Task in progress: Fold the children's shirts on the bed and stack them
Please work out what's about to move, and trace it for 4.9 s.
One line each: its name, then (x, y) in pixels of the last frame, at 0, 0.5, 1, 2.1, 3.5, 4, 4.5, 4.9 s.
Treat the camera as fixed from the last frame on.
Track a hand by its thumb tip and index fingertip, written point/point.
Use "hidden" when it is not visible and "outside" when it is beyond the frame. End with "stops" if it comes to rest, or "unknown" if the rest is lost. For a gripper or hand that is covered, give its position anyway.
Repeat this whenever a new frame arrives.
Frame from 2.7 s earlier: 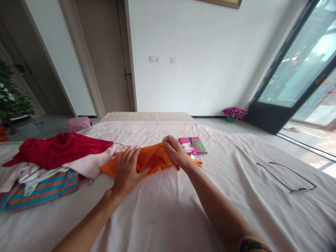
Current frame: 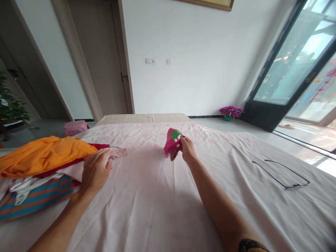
bright pink printed T-shirt: (173, 143) (144, 160) (164, 155) (164, 154) (134, 175) (127, 177) (142, 192) (97, 125)
left hand: (110, 160)/(113, 151) (118, 170)/(123, 166) (118, 171)/(123, 167) (117, 170)/(122, 167) (114, 150)/(124, 144) (95, 143)/(104, 141) (143, 175)/(146, 167) (82, 115)/(88, 108)
right hand: (180, 138)/(177, 140) (156, 163)/(151, 155) (180, 148)/(180, 142) (174, 144)/(172, 147) (152, 163)/(145, 159) (163, 149)/(160, 154) (153, 148)/(153, 153) (161, 152)/(157, 153)

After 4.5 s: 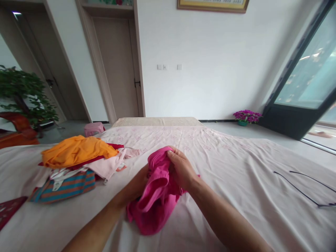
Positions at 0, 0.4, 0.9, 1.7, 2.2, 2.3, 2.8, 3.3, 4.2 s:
bright pink printed T-shirt: (156, 190) (118, 127) (110, 150) (106, 149) stops
left hand: (157, 175)/(159, 168) (107, 118)/(111, 112) (106, 158)/(105, 149) (126, 177)/(131, 170) stops
right hand: (167, 150)/(167, 154) (174, 154)/(171, 155) (232, 187)/(231, 179) (247, 190)/(253, 185) (248, 190)/(254, 185) (248, 191)/(254, 185) (248, 190)/(254, 186) (248, 191)/(253, 185) (245, 194)/(245, 185)

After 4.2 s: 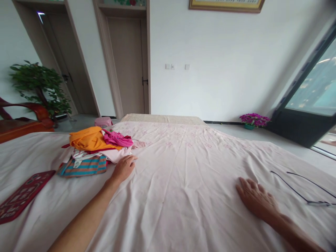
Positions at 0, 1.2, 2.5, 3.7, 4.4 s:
bright pink printed T-shirt: (118, 139) (118, 139) (147, 135) (174, 157) (175, 158)
left hand: (132, 163)/(138, 159) (131, 163)/(135, 160) (152, 132)/(151, 131) (168, 172)/(169, 173) (171, 168)/(170, 165)
right hand: (240, 188)/(241, 181) (206, 164)/(205, 158) (207, 164)/(204, 158) (207, 161)/(203, 158) (204, 164)/(198, 155)

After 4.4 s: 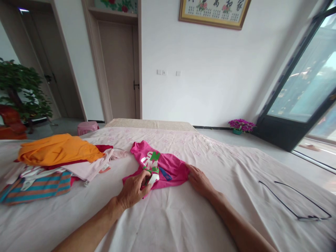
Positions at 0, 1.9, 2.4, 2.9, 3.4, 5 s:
bright pink printed T-shirt: (159, 169) (153, 174) (158, 155) (163, 135) (159, 157) (161, 174)
left hand: (150, 183)/(150, 179) (118, 157)/(114, 153) (123, 127)/(120, 128) (117, 143)/(116, 141) (115, 174)/(118, 174) (138, 158)/(136, 152)
right hand: (190, 175)/(184, 164) (186, 142)/(185, 139) (191, 125)/(195, 123) (198, 142)/(199, 141) (202, 168)/(199, 167) unknown

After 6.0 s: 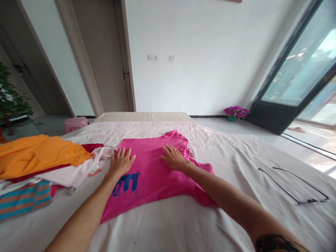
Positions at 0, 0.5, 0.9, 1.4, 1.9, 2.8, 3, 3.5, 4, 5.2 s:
bright pink printed T-shirt: (153, 172) (153, 172) (153, 172) (153, 172) (157, 171) (158, 168) (158, 169) (155, 169) (154, 171) (150, 159)
left hand: (134, 156)/(130, 149) (135, 158)/(133, 153) (143, 173)/(141, 161) (131, 180)/(131, 166) (129, 178)/(130, 167) (129, 178)/(129, 168) (129, 178)/(129, 168) (129, 178)/(130, 168) (128, 177)/(130, 171) (113, 161)/(114, 160)
right hand: (163, 155)/(165, 146) (176, 162)/(176, 153) (177, 174)/(176, 161) (207, 181)/(204, 174) (235, 204)/(221, 201) (211, 174)/(209, 171) (201, 177)/(197, 175) (221, 207)/(213, 187) (218, 209)/(203, 191) (192, 145)/(190, 145)

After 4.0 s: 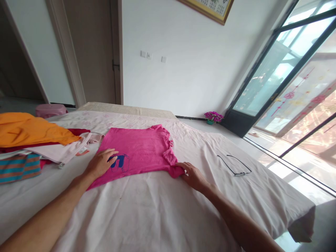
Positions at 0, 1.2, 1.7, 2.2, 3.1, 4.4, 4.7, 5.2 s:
bright pink printed T-shirt: (140, 151) (137, 141) (138, 140) (139, 144) stops
left hand: (116, 156)/(118, 153) (104, 142)/(104, 142) (104, 149)/(102, 140) (104, 159)/(107, 153) (129, 165)/(131, 155) (126, 159)/(128, 155) (147, 151)/(147, 154) (157, 148)/(155, 150)
right hand: (184, 175)/(175, 165) (172, 134)/(171, 134) (169, 147)/(171, 146) (178, 150)/(178, 149) (167, 146)/(166, 145) (165, 147)/(163, 145) (165, 146)/(163, 144) (165, 144)/(166, 146)

